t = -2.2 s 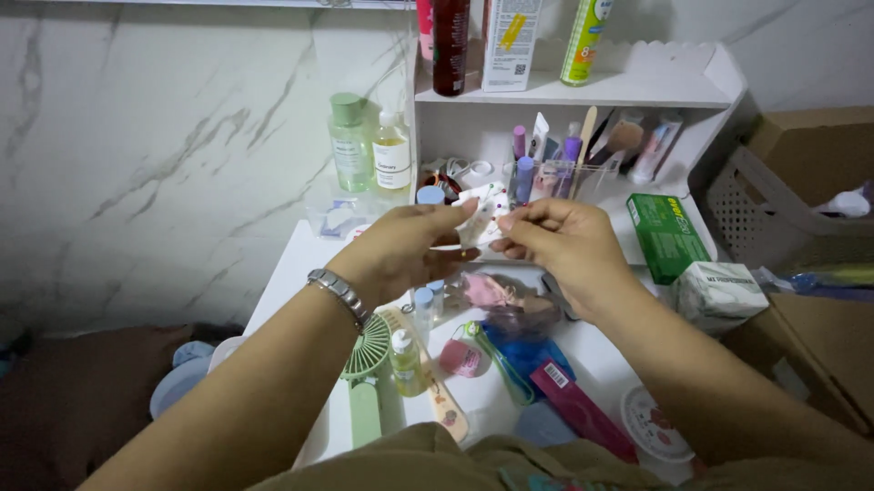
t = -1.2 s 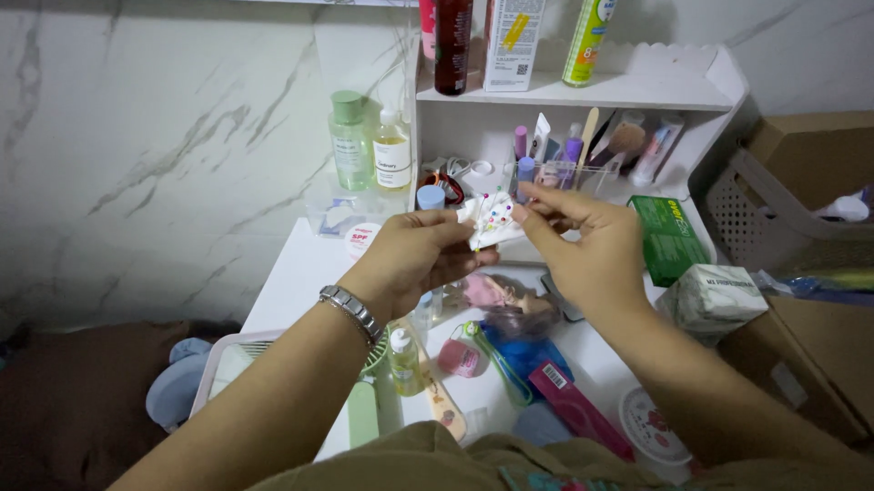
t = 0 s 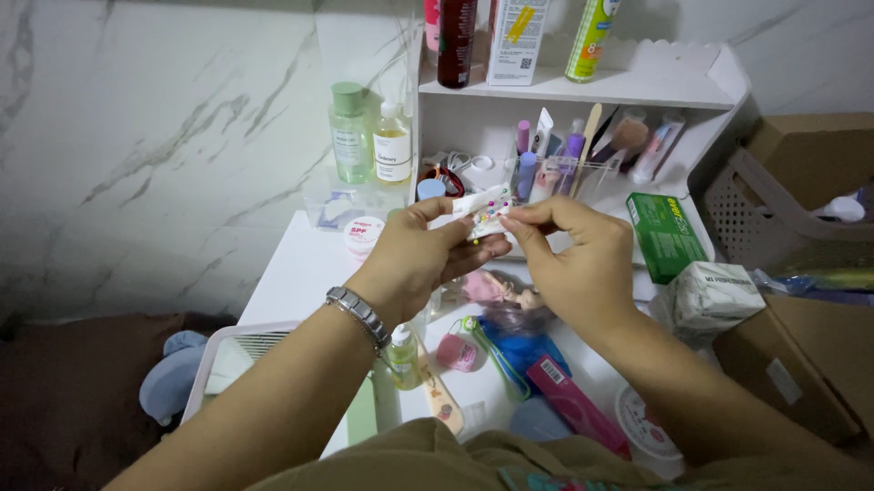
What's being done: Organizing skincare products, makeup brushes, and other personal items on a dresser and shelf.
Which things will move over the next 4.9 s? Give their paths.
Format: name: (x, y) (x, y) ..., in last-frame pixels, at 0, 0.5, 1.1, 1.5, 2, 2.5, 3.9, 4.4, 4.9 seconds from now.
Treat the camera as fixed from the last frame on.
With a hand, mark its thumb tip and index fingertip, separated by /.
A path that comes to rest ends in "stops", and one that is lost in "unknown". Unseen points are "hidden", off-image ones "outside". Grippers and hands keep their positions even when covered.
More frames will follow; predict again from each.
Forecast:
white pad with colored pins: (482, 211) (481, 215) (487, 208) (487, 208) (496, 195) (486, 203) (486, 183) (491, 200) (481, 202)
left hand: (469, 219)/(478, 211) (467, 218)/(477, 215) (471, 206)/(483, 206) (476, 207)/(484, 206) (479, 196)/(489, 194) (475, 202)/(487, 199) (492, 203)/(483, 188) (501, 220)/(486, 195) (492, 222)/(481, 198)
right hand: (512, 218)/(518, 212) (506, 217)/(513, 215) (520, 210)/(519, 205) (512, 216)/(514, 210) (523, 200)/(527, 197) (509, 209)/(509, 202) (512, 202)/(523, 199) (506, 202)/(516, 202) (496, 210)/(501, 204)

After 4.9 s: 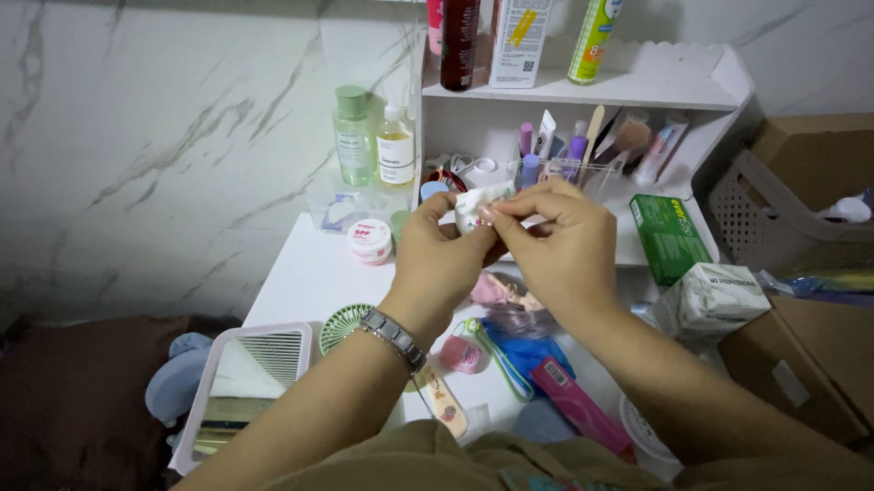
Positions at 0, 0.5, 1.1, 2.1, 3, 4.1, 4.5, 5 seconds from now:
white pad with colored pins: (481, 206) (498, 225) (569, 227) (612, 227) (619, 225) (443, 159) (437, 145) (437, 145)
coiled white USB cable: (457, 162) (457, 162) (457, 162) (510, 152) (511, 127) (317, 176) (299, 171) (300, 174)
left hand: (491, 226)/(481, 202) (489, 253)/(475, 207) (483, 178)/(474, 153) (480, 180)/(481, 161) (478, 148)/(466, 146) (332, 190)/(324, 183) stops
right hand: (495, 214)/(500, 208) (536, 233)/(527, 228) (590, 241)/(587, 232) (629, 241)/(627, 235) (627, 238)/(625, 238) (451, 180)/(447, 164) (455, 174)/(448, 154) (474, 158)/(470, 147)

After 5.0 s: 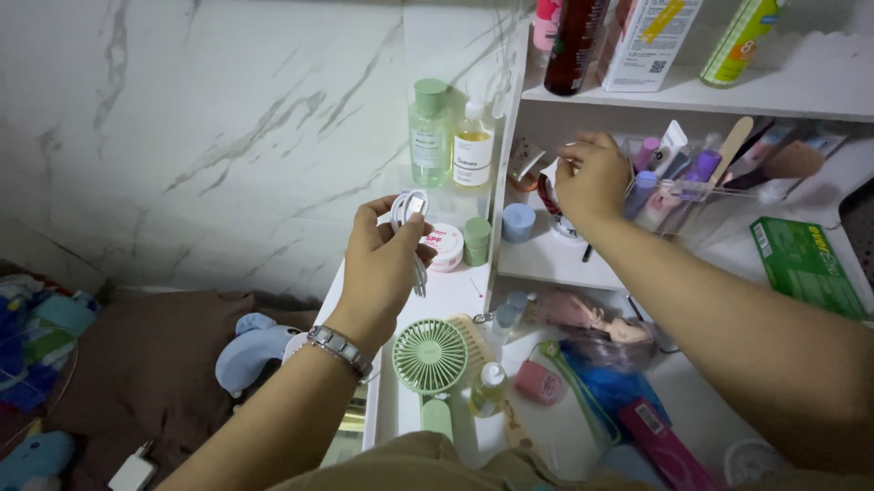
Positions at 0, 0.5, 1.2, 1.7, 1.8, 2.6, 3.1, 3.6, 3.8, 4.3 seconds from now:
coiled white USB cable: (411, 221) (411, 225) (444, 244) (485, 246) (513, 227) outside hidden hidden hidden hidden
small white strip: (550, 175) (557, 160) (570, 202) (582, 240) (539, 260) outside (834, 210) (732, 225) (744, 230) (775, 199)
red and black hair ties: (548, 195) (560, 210) stops
left hand: (417, 216)/(407, 205) (416, 220)/(406, 210) (450, 253)/(437, 224) (485, 256)/(472, 225) (510, 245)/(501, 209) (617, 271)/(601, 241) (586, 271)/(577, 247) (585, 273)/(575, 251) (600, 269)/(588, 245) (646, 234)/(633, 201)
right hand: (566, 165)/(562, 152) (561, 156)/(549, 149) (566, 231)/(559, 227) (564, 237)/(557, 225) (553, 253)/(551, 255) outside (729, 189)/(743, 176) (724, 192)/(724, 191) (723, 202)/(734, 197) (718, 214)/(727, 190)

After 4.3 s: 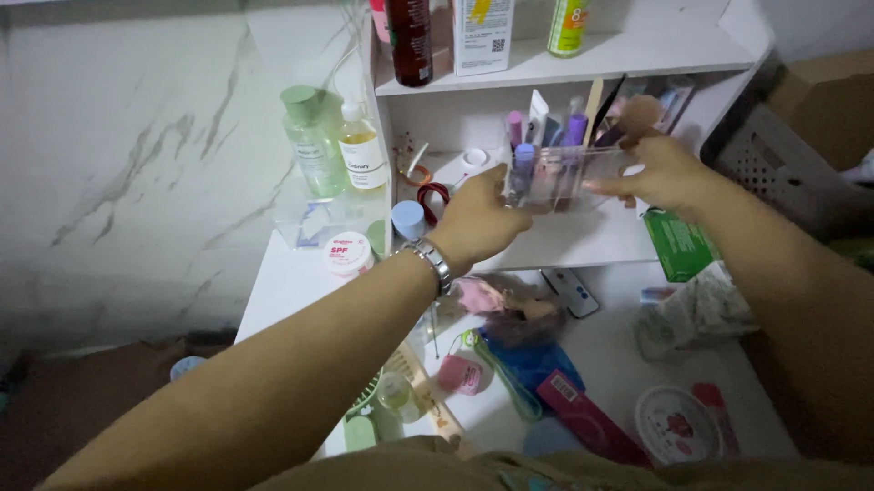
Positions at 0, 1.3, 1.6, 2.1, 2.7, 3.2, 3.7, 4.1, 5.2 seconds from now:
clear organizer with brushes and cosmetics: (563, 175) (568, 181) (598, 190) (598, 204) (585, 188) (578, 184) (573, 176) stops
small white strip: (634, 170) (642, 186) (649, 180) (661, 167) hidden hidden (629, 209) (563, 226) (521, 227)
left hand: (521, 220)/(510, 190) (522, 296)/(508, 259) (524, 295)/(507, 256) (531, 299)/(508, 242) (539, 304)/(514, 244) (534, 311)/(510, 241) (581, 250)/(539, 213) (560, 247)/(561, 254) (516, 249)/(522, 247)
right hand: (589, 191)/(598, 167) (590, 220)/(617, 141) (562, 225)/(667, 165) (628, 210)/(617, 126) (546, 184)/(650, 154) (534, 177)/(646, 158) (734, 122)/(679, 143) (639, 173)/(637, 169) (645, 118)/(656, 110)

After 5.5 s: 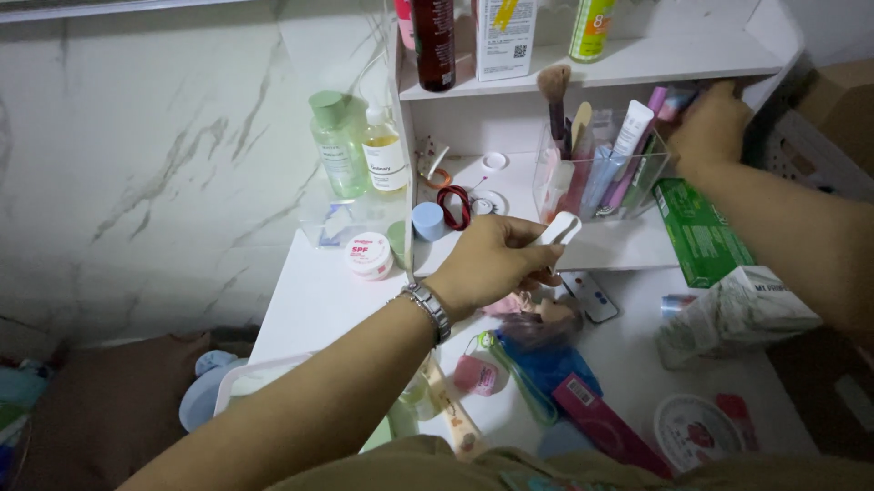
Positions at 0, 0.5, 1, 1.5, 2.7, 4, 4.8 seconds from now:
small white strip: (560, 230) (531, 224) (468, 219) (475, 198) (467, 175) (540, 202) (616, 230)
red and black hair ties: (453, 207) (453, 207) (453, 207) (440, 209) (441, 170) (464, 179) (464, 179)
round false eyelash case: (488, 205) (488, 205) hidden hidden (456, 175) (477, 174) (477, 174)
left hand: (556, 251)/(560, 249) (534, 244)/(534, 237) (458, 247)/(443, 206) (438, 232)/(425, 185) (464, 239)/(432, 212) (437, 231)/(422, 197) (451, 246)/(429, 195)
right hand: (672, 127)/(699, 104) (689, 132)/(702, 126) (488, 242)/(476, 220) (491, 221)/(495, 207) (477, 190)/(469, 171) (537, 218)/(548, 207) (602, 252)/(612, 246)

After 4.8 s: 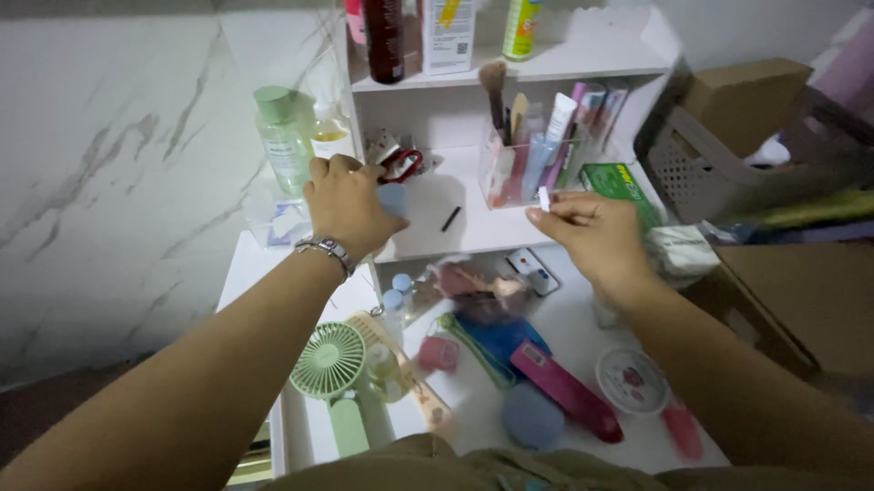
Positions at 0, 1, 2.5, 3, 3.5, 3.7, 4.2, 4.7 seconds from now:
small white strip: (544, 199) outside hidden hidden hidden hidden hidden hidden
long pink box: (565, 390) (565, 390) (565, 390) (565, 390) (565, 390) (565, 390) (586, 400) (575, 309)
left hand: (403, 228)/(376, 182) outside outside outside (386, 424)/(376, 365) (356, 401)/(342, 348) (364, 346)/(336, 310) (546, 357)/(508, 287)
right hand: (534, 218)/(541, 214) outside outside outside outside/(638, 484) (609, 453)/(620, 400) (599, 439)/(608, 409) (610, 343)/(575, 269)

